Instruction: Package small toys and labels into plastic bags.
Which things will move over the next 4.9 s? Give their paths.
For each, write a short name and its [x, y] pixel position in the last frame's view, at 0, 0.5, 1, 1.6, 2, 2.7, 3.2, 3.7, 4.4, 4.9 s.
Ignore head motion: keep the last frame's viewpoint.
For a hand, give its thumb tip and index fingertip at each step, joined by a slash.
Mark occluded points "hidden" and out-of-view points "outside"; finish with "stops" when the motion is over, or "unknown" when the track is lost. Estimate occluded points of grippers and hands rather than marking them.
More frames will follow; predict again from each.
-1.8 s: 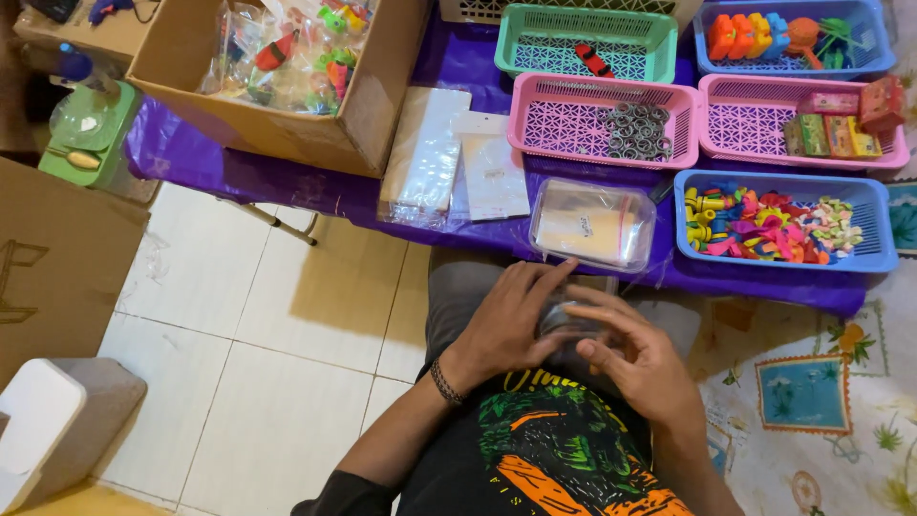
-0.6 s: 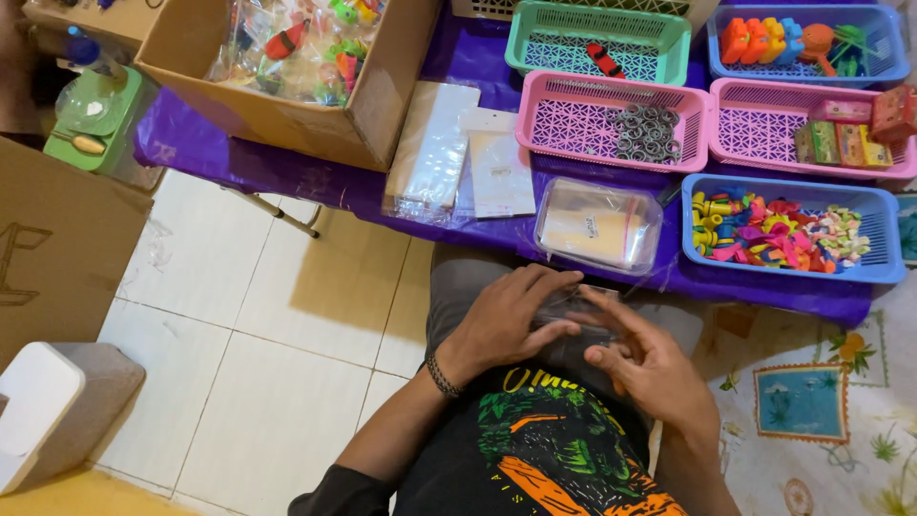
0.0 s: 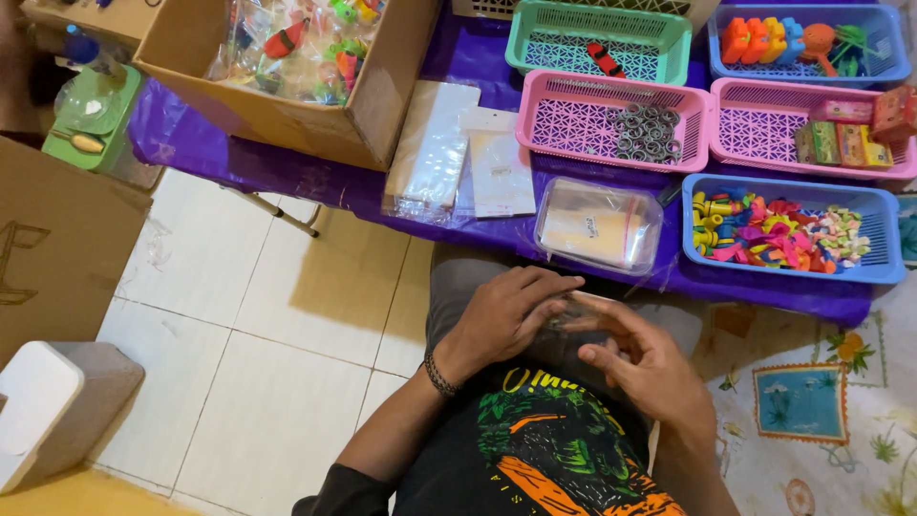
clear plastic bag with white header: [576, 318] [576, 314] [577, 319] [578, 316] [584, 323] [580, 324] [575, 312] [556, 261] [505, 230] [514, 219]
left hand: [559, 305]/[579, 280] [559, 303]/[577, 278] [563, 303]/[584, 276] [561, 306]/[578, 276] [569, 308]/[584, 286] [567, 307]/[575, 296] [576, 334]/[580, 278] [550, 288]/[543, 236] [507, 251]/[514, 216] [516, 236]/[524, 209]
right hand: [579, 349]/[573, 297] [586, 347]/[581, 301] [593, 347]/[587, 307] [588, 346]/[588, 292] [594, 350]/[588, 305] [585, 362]/[574, 301] [588, 363]/[585, 288] [576, 298]/[579, 239] [628, 65]/[625, 60] [628, 63]/[628, 58]

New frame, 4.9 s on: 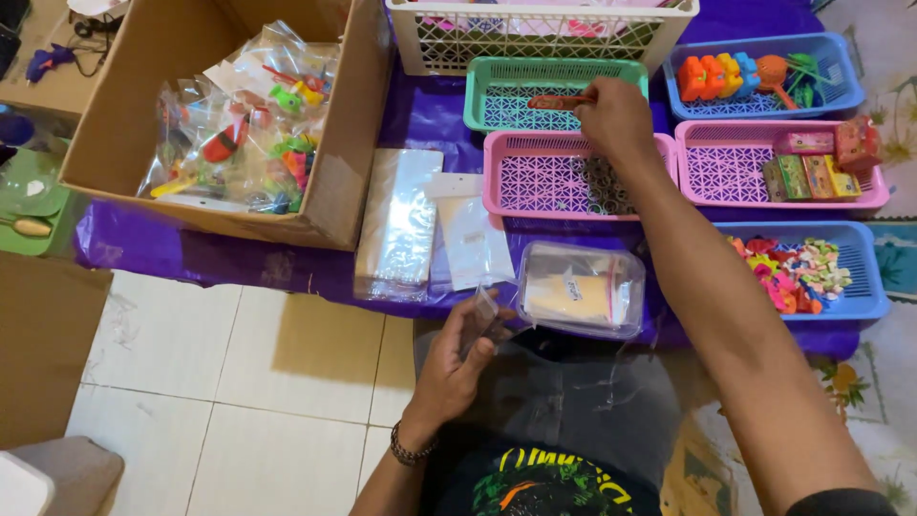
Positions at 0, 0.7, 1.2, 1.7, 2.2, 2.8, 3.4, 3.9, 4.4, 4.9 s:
clear plastic bag with white header: [486, 315] [517, 382] [546, 400] [557, 404] [546, 411] [547, 409] [546, 420] [564, 422] [558, 410] [567, 421]
red toy skateboard: [560, 102] [600, 356] [556, 411] [560, 428] [540, 422] [538, 411] [530, 429] [566, 435] [564, 427] [581, 435]
left hand: [489, 342]/[495, 297] [504, 399]/[524, 347] [528, 404]/[546, 360] [529, 395]/[572, 381] [538, 409]/[561, 378] [523, 397]/[549, 367] [538, 396]/[538, 380] [542, 386]/[559, 368] [533, 364]/[553, 355] [542, 370]/[560, 366]
right hand: [582, 111]/[582, 105] [631, 337]/[649, 313] [563, 380]/[562, 365] [570, 408]/[569, 382] [556, 393]/[554, 384] [566, 387]/[571, 376] [554, 391]/[558, 379] [593, 357]/[595, 351] [580, 363]/[580, 345] [599, 354]/[592, 355]

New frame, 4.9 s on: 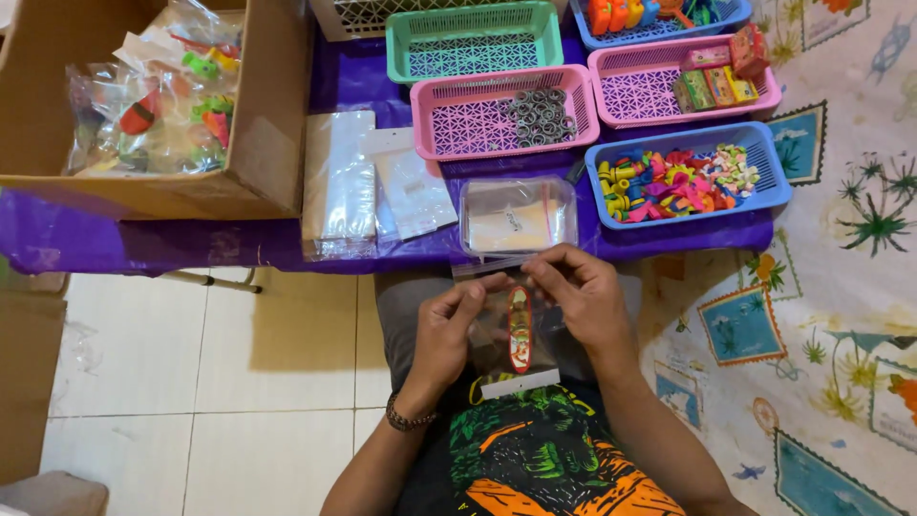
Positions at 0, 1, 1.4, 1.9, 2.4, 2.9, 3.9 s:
clear plastic bag with white header: [513, 330] [516, 332] [512, 330] [507, 322] [511, 325] [513, 326] [493, 351]
red toy skateboard: [519, 328] [516, 335] [513, 338] hidden hidden hidden [501, 354]
left hand: [482, 284]/[501, 282] [511, 295]/[520, 289] [511, 300]/[518, 294] [505, 298]/[508, 286] stops
right hand: [534, 264]/[529, 268] [509, 290]/[514, 283] [514, 275]/[514, 289] [511, 289]/[509, 282] stops

